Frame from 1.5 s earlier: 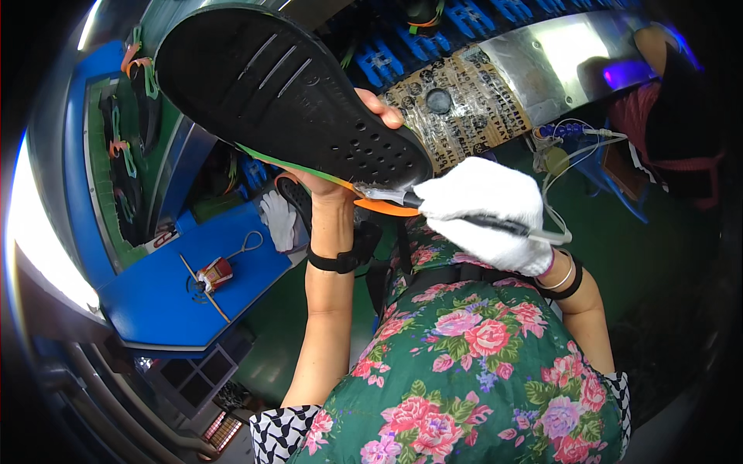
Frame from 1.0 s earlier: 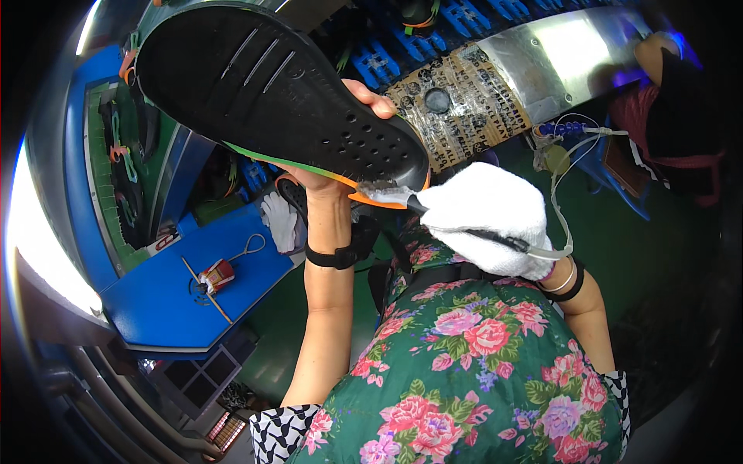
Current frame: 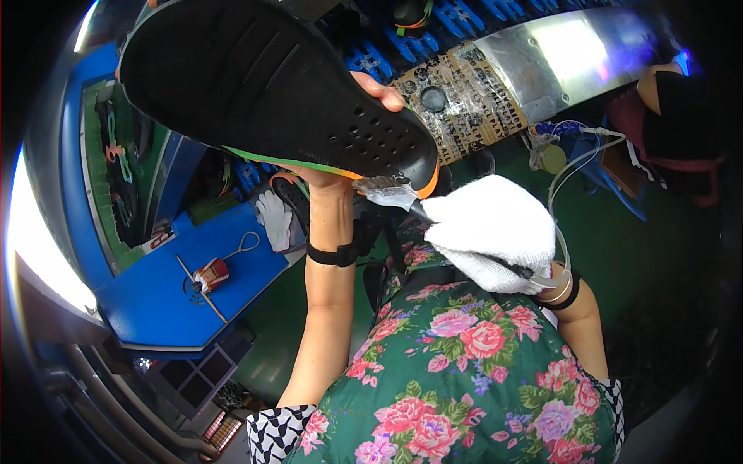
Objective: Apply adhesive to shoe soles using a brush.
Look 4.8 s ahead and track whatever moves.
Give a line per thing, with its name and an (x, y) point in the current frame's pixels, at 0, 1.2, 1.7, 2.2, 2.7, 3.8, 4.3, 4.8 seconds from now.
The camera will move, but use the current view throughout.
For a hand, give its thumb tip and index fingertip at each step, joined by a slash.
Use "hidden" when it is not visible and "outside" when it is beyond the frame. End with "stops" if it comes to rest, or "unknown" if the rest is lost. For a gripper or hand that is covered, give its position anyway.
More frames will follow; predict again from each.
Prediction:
glue brush with feed tube: (430, 217) (430, 236) (428, 214) (420, 218) (463, 136) (400, 130) (433, 118) (391, 191)
black sole with orange-green trim: (279, 95) (306, 101) (380, 97) (421, 108) (408, 136) (407, 126) (387, 125) (349, 96)
left hand: (251, 135)/(366, 83) (272, 127)/(377, 102) (255, 98)/(402, 62) (341, 67)/(422, 89) (382, 130)/(422, 122) (361, 155)/(425, 131) (348, 137)/(407, 107) (314, 124)/(401, 77)
right hand: (443, 246)/(429, 238) (448, 246)/(443, 237) (442, 237)/(420, 232) (435, 241)/(422, 232) (463, 150)/(458, 130) (418, 190)/(379, 153) (439, 161)/(432, 137) (411, 212)/(397, 199)

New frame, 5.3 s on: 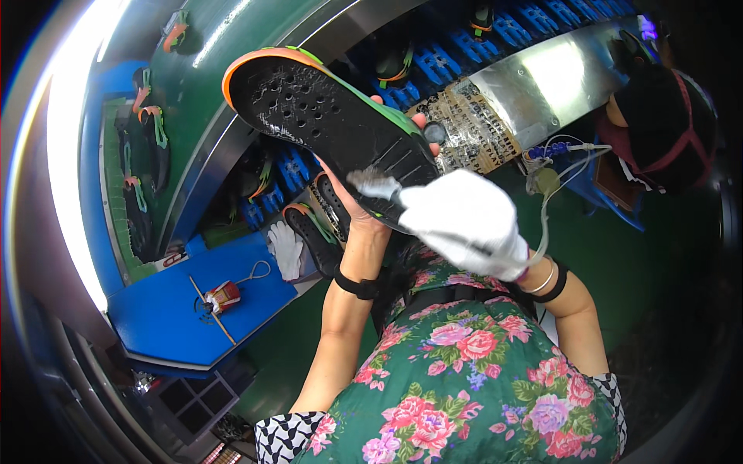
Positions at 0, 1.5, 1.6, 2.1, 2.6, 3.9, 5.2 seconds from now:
glue brush with feed tube: (416, 203) (425, 241) (424, 227) (428, 229) (429, 211) (499, 184) (468, 183)
black sole with orange-green trim: (334, 133) (431, 121) (430, 122) (435, 146) (420, 140) (291, 168) (175, 82)
left hand: (310, 149)/(379, 101) (347, 122)/(404, 118) (346, 121)/(404, 117) (383, 125)/(418, 127) (374, 129)/(411, 131) (261, 190)/(309, 155) (207, 132)/(173, 148)
right hand: (421, 231)/(414, 217) (437, 258)/(423, 249) (438, 248)/(424, 239) (447, 246)/(422, 239) (436, 235)/(426, 227) (514, 183)/(505, 171) (480, 181)/(473, 172)

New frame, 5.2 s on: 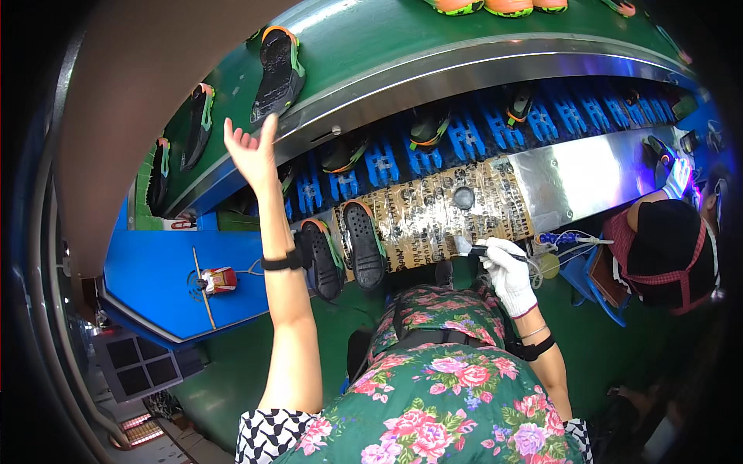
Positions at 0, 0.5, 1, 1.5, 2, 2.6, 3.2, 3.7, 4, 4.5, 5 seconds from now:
glue brush with feed tube: (482, 251) (483, 247) (483, 239) (497, 230) (508, 228) (484, 229) (515, 233) (503, 227) (493, 230) (500, 205) (413, 221)
black sole with orange-green trim: (455, 6) (455, 6) (428, 0) outside outside outside outside outside (336, 101) (353, 211) (387, 235)
black sole with orange-green trim: (509, 7) (509, 7) (509, 7) (509, 7) (509, 7) (509, 7) outside (615, 4) stops
black sole with orange-green trim: (549, 5) (549, 5) (549, 5) (549, 5) (549, 5) (549, 5) hidden (640, 16) stops
black sole with orange-green trim: (621, 7) (621, 7) (621, 7) (621, 7) outside outside hidden hidden hidden hidden hidden
left hand: (273, 121)/(231, 121) (351, 89)/(296, 64) (435, 17)/(412, 9) outside outside (430, 23)/(416, 22) (595, 9)/(579, 2) (384, 16)/(396, 17) (347, 150)/(305, 126) (362, 227)/(379, 209) (395, 265)/(418, 232)
right hand: (493, 252)/(489, 242) (492, 247)/(489, 238) (494, 241)/(492, 232) (501, 231)/(498, 224) (513, 231)/(510, 223) (488, 230)/(485, 223) (517, 233)/(513, 226) (503, 230)/(501, 222) (501, 230)/(499, 221) (516, 205)/(508, 193) (431, 231)/(422, 211)

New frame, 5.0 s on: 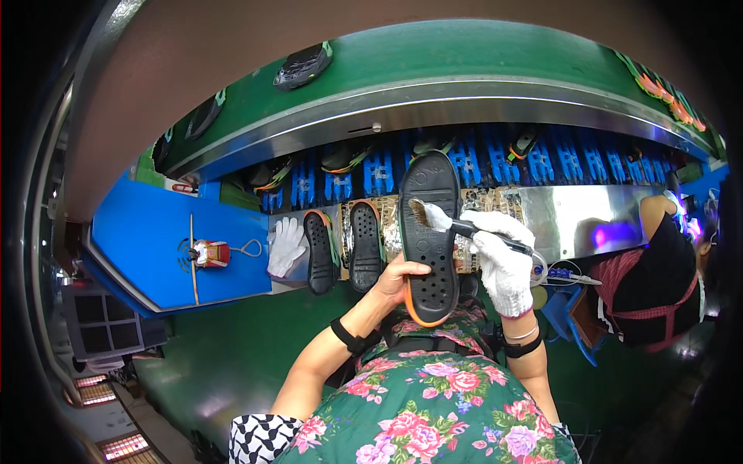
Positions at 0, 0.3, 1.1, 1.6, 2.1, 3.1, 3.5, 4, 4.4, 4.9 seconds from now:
glue brush with feed tube: (467, 229) (471, 229) (475, 215) (448, 244) (477, 235) (465, 256) (454, 278) (466, 269) (463, 272) (475, 266)
black sole with orange-green trim: (430, 238) (436, 228) (452, 232) (446, 229) (448, 233) (441, 217) (443, 200) (435, 191) (433, 185) (435, 178)
left hand: (426, 269)/(446, 241) (376, 215)/(456, 227) (403, 231)/(456, 218) (396, 233)/(453, 223) (419, 233)/(458, 230) (406, 214)/(463, 238) (407, 208)/(462, 224) (381, 195)/(457, 205) (397, 189)/(454, 202) (390, 188)/(455, 194)
right hand: (481, 240)/(477, 221) (474, 242)/(476, 223) (478, 254)/(477, 237) (457, 276)/(456, 254) (476, 268)/(480, 246) (462, 285)/(459, 270) (454, 293)/(455, 286) (466, 288)/(470, 278) (465, 289)/(469, 277) (476, 280)/(480, 268)

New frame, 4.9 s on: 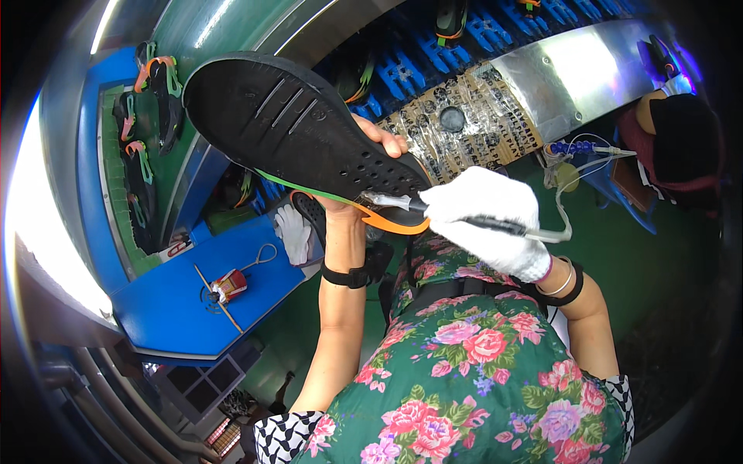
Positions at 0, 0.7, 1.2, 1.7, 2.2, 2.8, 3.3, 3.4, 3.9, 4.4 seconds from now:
glue brush with feed tube: (430, 209) (433, 210) (439, 217) (431, 235) (461, 221) (456, 239) (461, 216) (457, 222) (445, 232) (459, 226)
black sole with orange-green trim: (311, 139) (303, 131) (305, 130) (316, 129) (305, 141) (323, 127) (330, 115) (320, 115) (322, 105) (329, 99)
left hand: (280, 177)/(368, 129) (304, 154)/(361, 122) (279, 155)/(360, 116) (317, 151)/(374, 115) (309, 158)/(379, 131) (308, 150)/(388, 127) (335, 139)/(402, 130) (335, 147)/(403, 129) (328, 142)/(398, 122) (328, 132)/(403, 119)
right hand: (441, 224)/(435, 211) (445, 226)/(441, 216) (448, 232)/(446, 221) (449, 254)/(449, 246) (464, 235)/(464, 222) (466, 248)/(462, 236) (472, 231)/(472, 223) (470, 238)/(470, 230) (457, 257)/(448, 248) (463, 242)/(458, 228)

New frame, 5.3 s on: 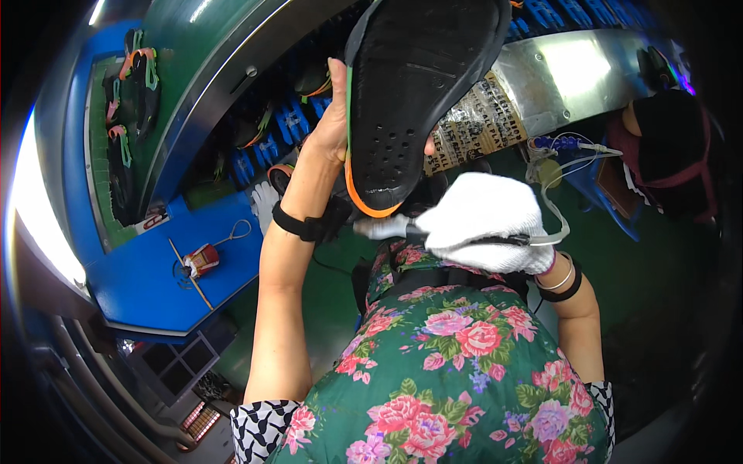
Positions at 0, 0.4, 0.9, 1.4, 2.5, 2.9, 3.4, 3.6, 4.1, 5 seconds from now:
glue brush with feed tube: (427, 233) (430, 196) (479, 145) (477, 164) (395, 152) (397, 158) (421, 139) (415, 166) (402, 202) (407, 203)
black sole with orange-green trim: (406, 99) (438, 107) (411, 125) (418, 142) (397, 113) (379, 98) (353, 81) (338, 79) (320, 83) (316, 85)
left hand: (314, 65)/(433, 80) (376, 60)/(440, 97) (385, 108)/(438, 125) (383, 137)/(427, 126) (363, 132)/(436, 114) (345, 129)/(420, 92) (316, 106)/(410, 56) (310, 103)/(396, 51) (292, 101)/(362, 42) (273, 109)/(362, 49)
right hand: (441, 251)/(436, 240) (436, 225)/(422, 216) (474, 157)/(472, 138) (476, 176)/(473, 159) (427, 183)/(413, 149) (422, 184)/(408, 160) (429, 186)/(408, 161) (431, 193)/(417, 174) (414, 221)/(406, 209) (416, 226)/(404, 215)

